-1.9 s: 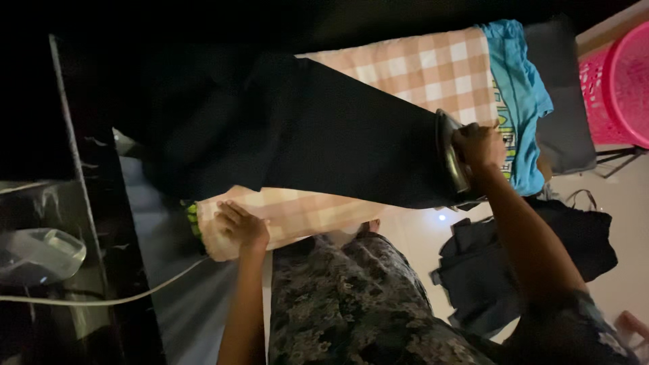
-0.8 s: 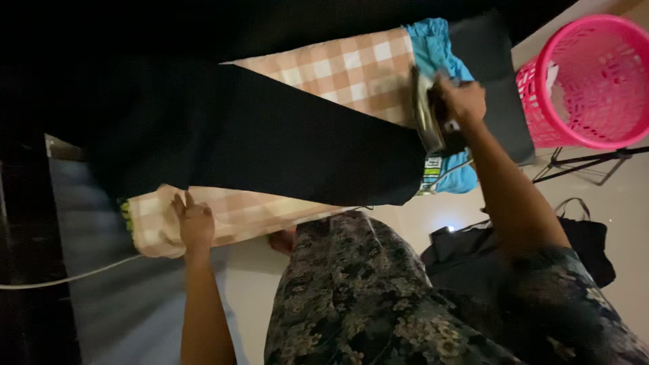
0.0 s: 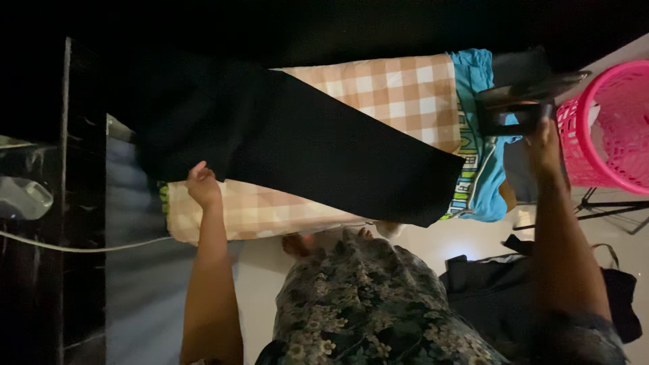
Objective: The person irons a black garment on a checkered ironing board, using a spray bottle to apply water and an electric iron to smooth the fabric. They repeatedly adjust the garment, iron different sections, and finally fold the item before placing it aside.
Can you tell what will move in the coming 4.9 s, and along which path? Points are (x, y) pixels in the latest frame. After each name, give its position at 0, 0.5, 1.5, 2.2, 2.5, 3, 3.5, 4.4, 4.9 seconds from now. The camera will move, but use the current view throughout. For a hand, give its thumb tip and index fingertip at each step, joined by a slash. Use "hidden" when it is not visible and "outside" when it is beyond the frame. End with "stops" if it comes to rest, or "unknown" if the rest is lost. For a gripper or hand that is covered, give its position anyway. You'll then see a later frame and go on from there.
electric iron: (519, 104) (508, 106) (508, 106) (508, 106) (508, 106) (508, 106) (526, 86) (340, 149) (306, 127)
black trousers: (272, 132) (269, 131) (258, 136) (298, 154) (310, 159) (304, 154) (312, 157) (300, 161) (289, 166)
left hand: (209, 167)/(206, 158) (240, 179)/(237, 177) (334, 201)/(332, 196) (396, 243)/(400, 237) (414, 266)/(416, 260) (263, 160)/(252, 155) (312, 128)/(295, 105) (262, 139)/(259, 138) (262, 153)/(260, 146)
right hand: (543, 117)/(531, 120) (522, 132)/(525, 129) (400, 164)/(417, 148) (509, 184)/(514, 184) (513, 207)/(520, 201) (520, 151)/(531, 157) (546, 98)/(547, 85) (327, 144)/(348, 139) (294, 120)/(319, 119)

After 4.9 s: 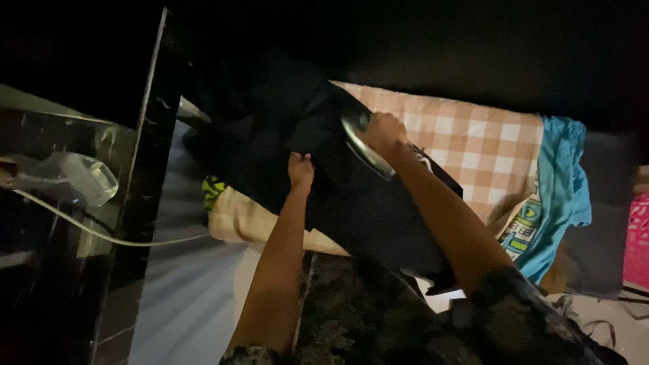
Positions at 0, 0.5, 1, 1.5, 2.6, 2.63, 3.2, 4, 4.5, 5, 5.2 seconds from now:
electric iron: (371, 144) (392, 180) (398, 160) (390, 213) (409, 229) (414, 230) (616, 236) (645, 225) (614, 211) stops
black trousers: (324, 172) (327, 168) (327, 174) (320, 166) (334, 158) (336, 158) (335, 153) (338, 157) (335, 158) (332, 157) (325, 159)
left hand: (307, 155)/(306, 147) (304, 154)/(305, 151) (306, 154)/(303, 152) (298, 181)/(296, 180) (329, 154)/(327, 150) (330, 155)/(328, 150) (314, 184)/(309, 164) (447, 257)/(464, 244) (431, 260)/(437, 263) (422, 259)/(432, 263) (449, 259)/(466, 253)
right hand: (354, 132)/(376, 136) (383, 177)/(394, 173) (389, 142)/(404, 146) (379, 209)/(396, 199) (395, 228)/(416, 220) (402, 228)/(424, 220) outside/(631, 229) (629, 239)/(607, 227) (506, 252)/(509, 254) (466, 252)/(461, 255) (488, 260)/(489, 264)

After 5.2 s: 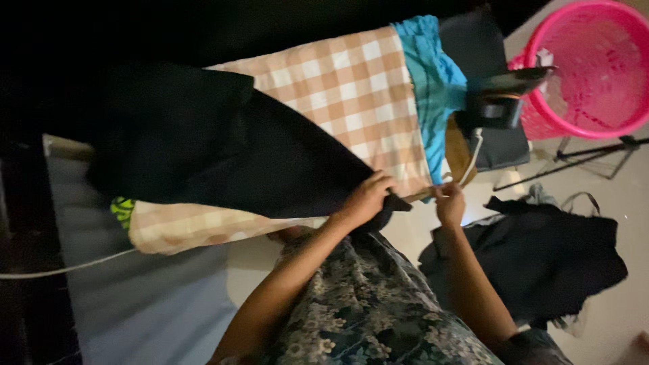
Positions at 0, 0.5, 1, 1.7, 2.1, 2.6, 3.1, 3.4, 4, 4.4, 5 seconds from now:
electric iron: (499, 98) (499, 98) (499, 98) (499, 98) (499, 98) (499, 98) (499, 98) (499, 98) (499, 98) (499, 98) (470, 92)
black trousers: (235, 144) (263, 154) (279, 143) (274, 146) (263, 148) (291, 154) (276, 139) (232, 129) stops
left hand: (383, 197)/(395, 185) (223, 140)/(213, 135) (144, 127)/(141, 138) (166, 59)/(162, 58) (424, 195)/(421, 188) (446, 237)/(453, 219) (182, 173)/(166, 174) (193, 151)/(169, 130) (202, 85)/(183, 62) (230, 109)/(215, 85) (247, 140)/(231, 117)
right hand: (431, 186)/(434, 189) (463, 192)/(474, 191) (420, 175)/(441, 173) (424, 146)/(436, 139) (460, 162)/(418, 172) (494, 178)/(491, 186) (400, 179)/(404, 172) (290, 146)/(289, 132) (331, 136)/(346, 117) (338, 157)/(353, 136) (464, 105)/(480, 104)

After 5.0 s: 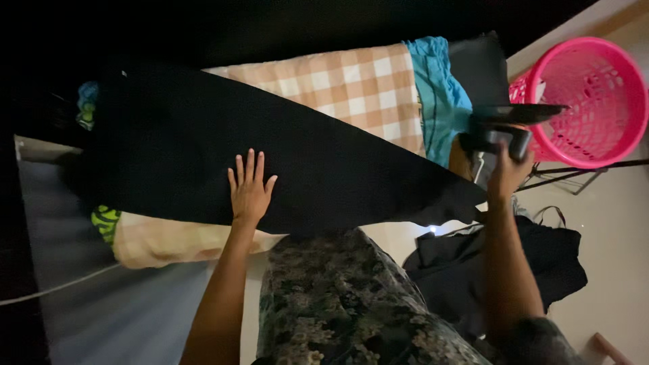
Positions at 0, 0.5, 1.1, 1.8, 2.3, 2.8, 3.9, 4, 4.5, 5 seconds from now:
electric iron: (504, 128) (578, 169) (406, 163) (249, 142) (316, 151) (239, 113) (225, 196) (257, 207) (222, 210) (335, 182)
black trousers: (259, 157) (259, 157) (259, 157) (259, 157) (259, 157) (259, 157) (181, 175) (178, 179) (155, 179) (155, 179)
left hand: (277, 175)/(261, 151) (294, 193)/(283, 169) (183, 189)/(171, 182) (190, 185)/(157, 169) (190, 185)/(157, 169) (192, 189)/(157, 174) (117, 159)/(112, 162) (122, 161)/(110, 161) (151, 173)/(113, 156) (129, 179)/(95, 151)
right hand: (501, 142)/(515, 140) (585, 173)/(583, 166) (399, 168)/(424, 163) (235, 131)/(262, 133) (304, 142)/(327, 144) (226, 99)/(250, 96) (214, 202)/(237, 187) (248, 215)/(272, 199) (209, 219)/(240, 204) (322, 174)/(345, 177)

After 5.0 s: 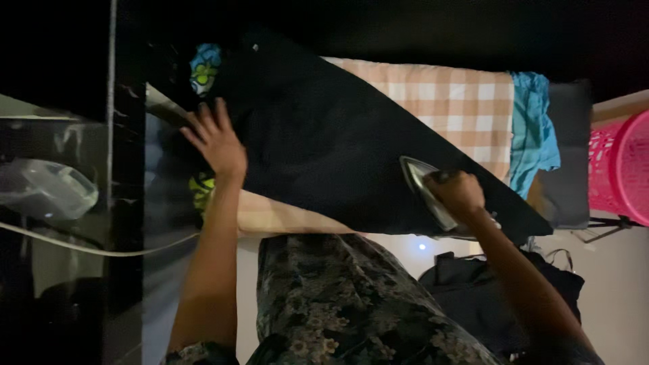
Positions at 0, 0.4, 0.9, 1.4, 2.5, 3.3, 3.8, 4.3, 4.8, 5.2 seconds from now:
electric iron: (434, 192) (407, 144) (454, 171) (560, 151) (607, 168) stops
black trousers: (335, 147) (335, 147) (335, 147) (335, 147) (357, 143) (380, 129) (387, 124) (401, 107) (340, 87) (355, 97)
left hand: (236, 134)/(222, 99) (362, 177)/(361, 154) (346, 177)/(343, 154) (327, 170)/(320, 150) (236, 121)/(246, 115) (266, 72)/(262, 60) (232, 75)/(234, 64) (189, 64)/(191, 53) (162, 41)/(136, 47) (234, 102)/(226, 122)
right hand: (421, 181)/(438, 190) (396, 128)/(407, 131) (438, 152)/(450, 156) (587, 159)/(573, 156) (538, 200)/(544, 188) (451, 173)/(460, 164) (482, 154)/(483, 147) (468, 130)/(470, 121) (409, 104)/(430, 70) (469, 173)/(481, 162)

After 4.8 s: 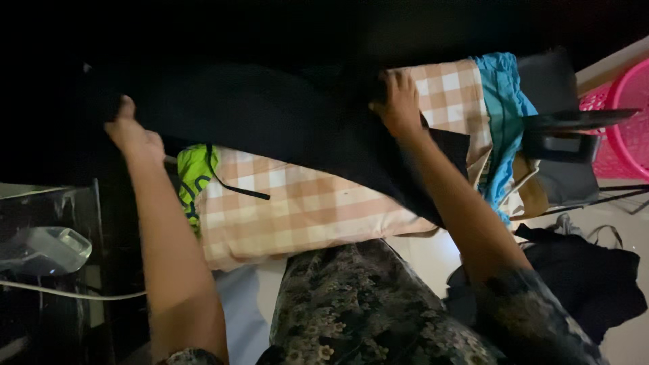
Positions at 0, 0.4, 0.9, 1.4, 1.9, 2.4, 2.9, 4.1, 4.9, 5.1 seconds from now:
black trousers: (279, 117) (299, 122) (301, 122) (294, 129) (307, 135) (318, 133) (325, 132) (308, 148) (293, 142) (289, 144)
left hand: (130, 101)/(110, 111) (209, 141)/(209, 160) (385, 196)/(383, 196) (421, 198)/(414, 204) (294, 173)/(289, 180) (265, 159)/(267, 168) (249, 145)/(239, 157) (386, 191)/(386, 181) (386, 193)/(386, 189) (389, 191)/(389, 185)
right hand: (373, 109)/(385, 74) (453, 163)/(462, 149) (431, 167)/(436, 144) (454, 161)/(463, 151) (437, 212)/(443, 189) (484, 208)/(482, 200) (441, 219)/(452, 194) (460, 183)/(467, 174) (428, 193)/(428, 184) (454, 172)/(452, 162)

